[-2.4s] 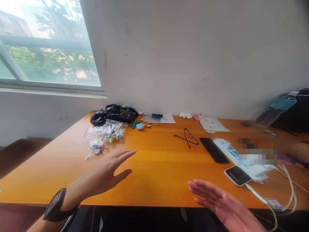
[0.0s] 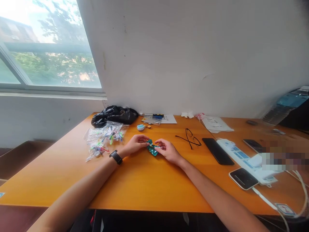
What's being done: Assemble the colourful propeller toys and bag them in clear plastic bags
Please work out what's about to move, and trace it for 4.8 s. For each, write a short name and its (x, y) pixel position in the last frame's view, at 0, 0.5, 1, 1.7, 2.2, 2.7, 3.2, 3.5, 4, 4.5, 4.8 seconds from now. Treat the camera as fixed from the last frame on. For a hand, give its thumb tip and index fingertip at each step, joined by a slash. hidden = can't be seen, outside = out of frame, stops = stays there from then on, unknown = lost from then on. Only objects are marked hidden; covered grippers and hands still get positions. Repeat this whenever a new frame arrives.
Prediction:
teal green plastic pieces: (152, 149) (133, 120) (136, 127) stops
clear plastic bag: (115, 128) (115, 128) (114, 125) (152, 151) (150, 144) (142, 127) (132, 121) (127, 117) (136, 120) (143, 119) (146, 118)
bunch of colourful propeller toy sticks and parts: hidden hidden hidden (149, 149) (150, 143) (152, 142) (153, 146) stops
left hand: (151, 145)/(149, 141) (139, 130)/(137, 129) (116, 126)/(114, 120) (150, 157)/(152, 143) (147, 141)/(147, 135) (139, 125)/(140, 124) (125, 121)/(120, 117) (135, 127)/(135, 124) (136, 126)/(132, 123) unknown
right hand: (154, 148)/(154, 144) (154, 151)/(153, 151) (153, 153)/(153, 152) (161, 151)/(155, 145) (158, 149)/(158, 148) (158, 143)/(159, 140) (154, 152)/(153, 140) (153, 153)/(151, 143) stops

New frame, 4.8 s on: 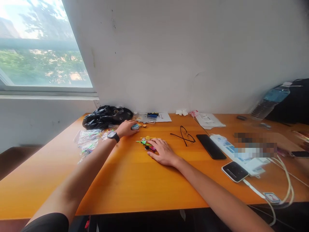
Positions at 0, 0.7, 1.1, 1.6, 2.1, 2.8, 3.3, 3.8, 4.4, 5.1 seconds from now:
bunch of colourful propeller toy sticks and parts: (148, 145) (148, 145) (148, 144) (146, 145) (145, 145) (150, 143) (147, 147) (147, 148) (139, 138) (141, 137)
round light blue tape measure: (135, 126) (141, 124) stops
left hand: (139, 129)/(138, 123) (141, 126)/(143, 121) (135, 126)/(134, 123) (142, 138)/(145, 133) (142, 148)/(145, 143) (140, 144)/(139, 146) (146, 151)/(143, 149) (148, 158)/(143, 156) (132, 139)/(132, 139) (133, 137)/(135, 130)
right hand: (148, 153)/(147, 143) (148, 153)/(147, 143) (150, 151)/(147, 143) (152, 149)/(146, 148) (152, 149)/(150, 150) (164, 137)/(160, 136) (147, 153)/(143, 150) (146, 160)/(147, 160) (140, 134)/(137, 133) (136, 133)/(137, 133)

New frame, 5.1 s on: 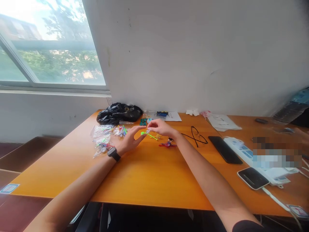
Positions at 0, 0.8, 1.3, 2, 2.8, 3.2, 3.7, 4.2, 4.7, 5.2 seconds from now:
bunch of colourful propeller toy sticks and parts: (153, 135) (149, 133) (147, 133) (146, 133) (153, 136) (154, 135) (152, 135) (148, 134) (148, 134) (149, 136)
left hand: (145, 135)/(147, 127) (145, 133)/(143, 131) (147, 136)/(142, 138) (144, 135)/(142, 135) (142, 137)/(145, 134) (142, 136)/(145, 134) (144, 136)/(146, 128) (144, 133)/(145, 131) (146, 135)/(145, 134) (148, 140)/(147, 139)
right hand: (148, 131)/(148, 131) (143, 131)/(142, 125) (143, 134)/(144, 134) (147, 132)/(148, 132) (161, 140)/(160, 136) (161, 138)/(159, 134) (150, 133)/(153, 131) (145, 132)/(144, 129) (145, 134)/(145, 132) (150, 132)/(149, 132)

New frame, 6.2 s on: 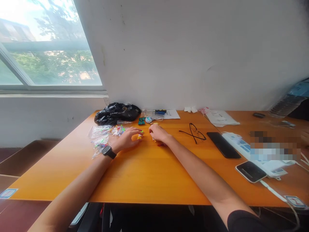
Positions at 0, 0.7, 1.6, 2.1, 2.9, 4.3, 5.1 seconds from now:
left hand: (142, 139)/(144, 135) (144, 142)/(146, 131) (145, 134)/(146, 132) (146, 133)/(148, 131) (145, 129)/(145, 129) (146, 130)/(145, 129) (148, 132)/(147, 132)
right hand: (151, 135)/(150, 135) (166, 148)/(166, 143) (147, 132)/(144, 131) (146, 130)/(145, 130) (144, 126)/(145, 124) (143, 124)/(148, 126) (151, 130)/(155, 127)

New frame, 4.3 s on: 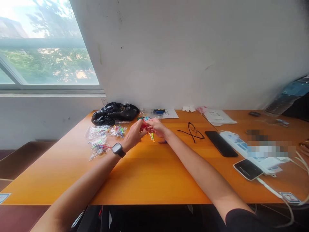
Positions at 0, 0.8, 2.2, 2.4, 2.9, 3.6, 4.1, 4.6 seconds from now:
left hand: (144, 130)/(143, 129) (146, 132)/(145, 132) (147, 128)/(146, 125) (145, 129)/(146, 128) (145, 136)/(147, 134) (141, 127)/(143, 126) (144, 127)/(144, 125) (144, 129)/(145, 127)
right hand: (142, 124)/(146, 125) (150, 130)/(154, 126) (148, 125)/(147, 124) (146, 128)/(146, 127) (150, 131)/(151, 131) (154, 133)/(153, 130) (141, 122)/(146, 123) (144, 128)/(144, 127)

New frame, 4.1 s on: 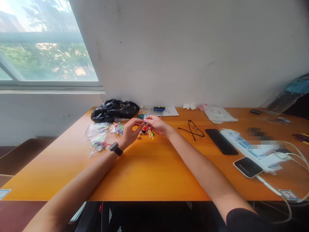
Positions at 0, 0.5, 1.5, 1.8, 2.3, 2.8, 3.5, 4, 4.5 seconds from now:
black-framed glasses: (194, 129) (194, 129) (194, 129) (194, 129) (193, 129) (174, 133) (170, 121) stops
left hand: (144, 125)/(144, 123) (144, 126)/(145, 125) (146, 139)/(146, 141) (146, 135)/(149, 132) stops
right hand: (141, 120)/(145, 121) (144, 126)/(144, 125) (149, 127)/(149, 125) (167, 114)/(166, 114) (189, 132)/(195, 131) (175, 138)/(176, 134) (188, 117)/(184, 114) (183, 126)/(182, 119) (198, 112)/(191, 114)

